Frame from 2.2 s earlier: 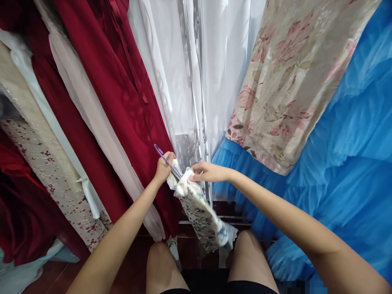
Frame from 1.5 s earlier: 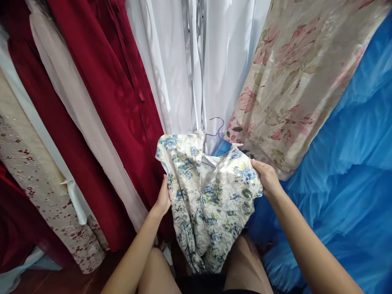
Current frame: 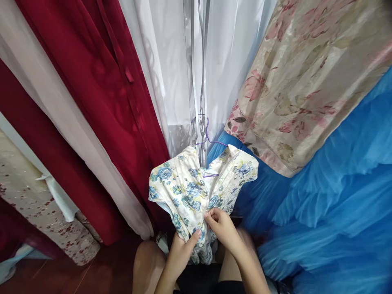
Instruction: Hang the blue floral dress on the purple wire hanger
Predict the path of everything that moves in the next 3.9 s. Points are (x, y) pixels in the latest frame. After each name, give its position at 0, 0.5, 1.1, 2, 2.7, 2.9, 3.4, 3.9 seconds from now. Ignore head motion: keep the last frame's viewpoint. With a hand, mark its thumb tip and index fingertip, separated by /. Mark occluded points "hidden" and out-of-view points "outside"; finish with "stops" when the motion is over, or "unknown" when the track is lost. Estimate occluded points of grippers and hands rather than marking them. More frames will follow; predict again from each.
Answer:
blue floral dress: (199, 198) (212, 198) (207, 191) (202, 180) (241, 217) (240, 247) (209, 211) (193, 200)
left hand: (199, 229)/(198, 216) (206, 225)/(199, 216) (221, 231)/(222, 233) (149, 160)/(151, 164) (236, 211)/(235, 193) (233, 233)/(236, 223) (169, 193)/(168, 193) (169, 167)/(168, 170)
right hand: (204, 211)/(207, 220) (217, 221)/(220, 231) (214, 163)/(217, 170) (207, 188)/(210, 194) (219, 217)/(216, 218) (237, 233)/(244, 236) (227, 176)/(221, 170) (213, 176)/(212, 177)

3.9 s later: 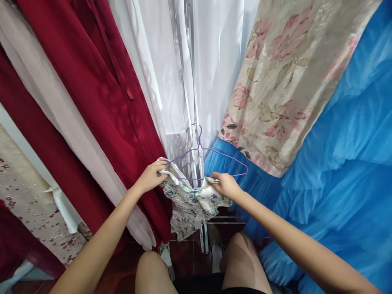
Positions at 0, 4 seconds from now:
blue floral dress: (191, 204) (211, 238)
purple wire hanger: (201, 158) (189, 184)
left hand: (168, 173)/(167, 177) (170, 208)/(169, 178)
right hand: (210, 181)/(209, 181) (241, 222)/(237, 221)

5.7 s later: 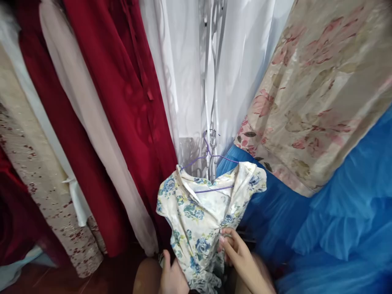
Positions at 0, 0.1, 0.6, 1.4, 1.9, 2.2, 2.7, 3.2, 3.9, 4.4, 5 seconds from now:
blue floral dress: (203, 222) (204, 221) (208, 225) (207, 220) (208, 206) (206, 204) (214, 218) (217, 210) (212, 224) (209, 202) (217, 258)
left hand: (174, 247)/(190, 233) (181, 252)/(191, 240) (206, 256)/(202, 242) (190, 241)/(182, 232) (215, 246)/(219, 247) (210, 246)/(216, 241) (206, 188)/(209, 184) (198, 163)/(202, 161) (213, 167)/(212, 171) (160, 178)/(162, 181) (229, 225)/(228, 224)
right hand: (222, 237)/(220, 239) (214, 232)/(214, 238) (215, 227)/(217, 239) (216, 237)/(219, 251) (214, 187)/(218, 198) (212, 170)/(214, 177) (213, 175)/(214, 180) (214, 176)/(216, 184) (214, 170)/(218, 178) (215, 198)/(221, 205) (228, 231)/(228, 236)

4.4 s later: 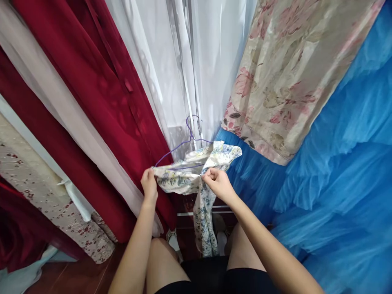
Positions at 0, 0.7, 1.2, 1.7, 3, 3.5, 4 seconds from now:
blue floral dress: (199, 181) (206, 224) (247, 210) (250, 212) (204, 181) (175, 230) (196, 198)
purple wire hanger: (191, 148) (191, 148) (191, 148) (191, 148) (191, 148) (144, 172) (211, 127)
left hand: (152, 167)/(155, 170) (215, 197)/(216, 197) (239, 246)/(239, 216) (224, 233)/(225, 239) (173, 147)/(173, 142) (155, 147)/(168, 153) (160, 155)/(172, 157)
right hand: (203, 177)/(208, 182) (214, 202)/(215, 206) (235, 175)/(237, 177) (245, 168)/(245, 170) (217, 142)/(220, 144) (190, 169)/(187, 154) (253, 151)/(251, 156)

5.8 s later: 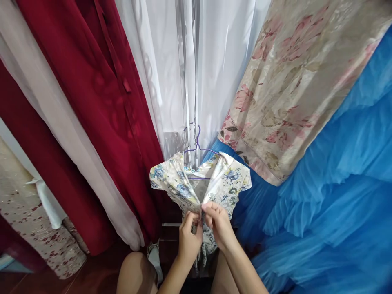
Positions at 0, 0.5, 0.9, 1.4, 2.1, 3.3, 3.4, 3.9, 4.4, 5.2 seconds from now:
blue floral dress: (201, 192) (195, 189) (194, 194) (213, 202) (215, 253) (189, 203) (190, 203) (203, 199) (198, 208) hidden
left hand: (201, 219)/(202, 222) (203, 209)/(205, 200) (177, 153)/(181, 153) (180, 191)/(181, 191) (215, 229)/(223, 229) (175, 158)/(176, 158) (175, 157)/(175, 160) (164, 158)/(165, 159) (152, 167)/(155, 164) unknown
right hand: (202, 202)/(207, 214) (200, 160)/(204, 168) (200, 174)/(205, 180) (232, 202)/(235, 214) (217, 225)/(209, 224) (216, 186)/(206, 174) (221, 184)/(215, 167) unknown

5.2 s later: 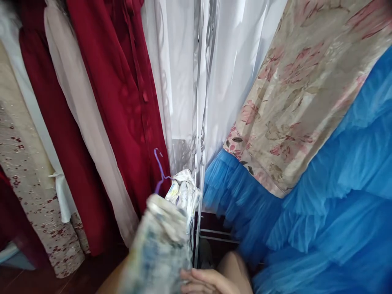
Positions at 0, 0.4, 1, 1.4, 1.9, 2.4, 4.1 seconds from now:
blue floral dress: hidden hidden (190, 218) (188, 216) (193, 207) (195, 215) (220, 229)

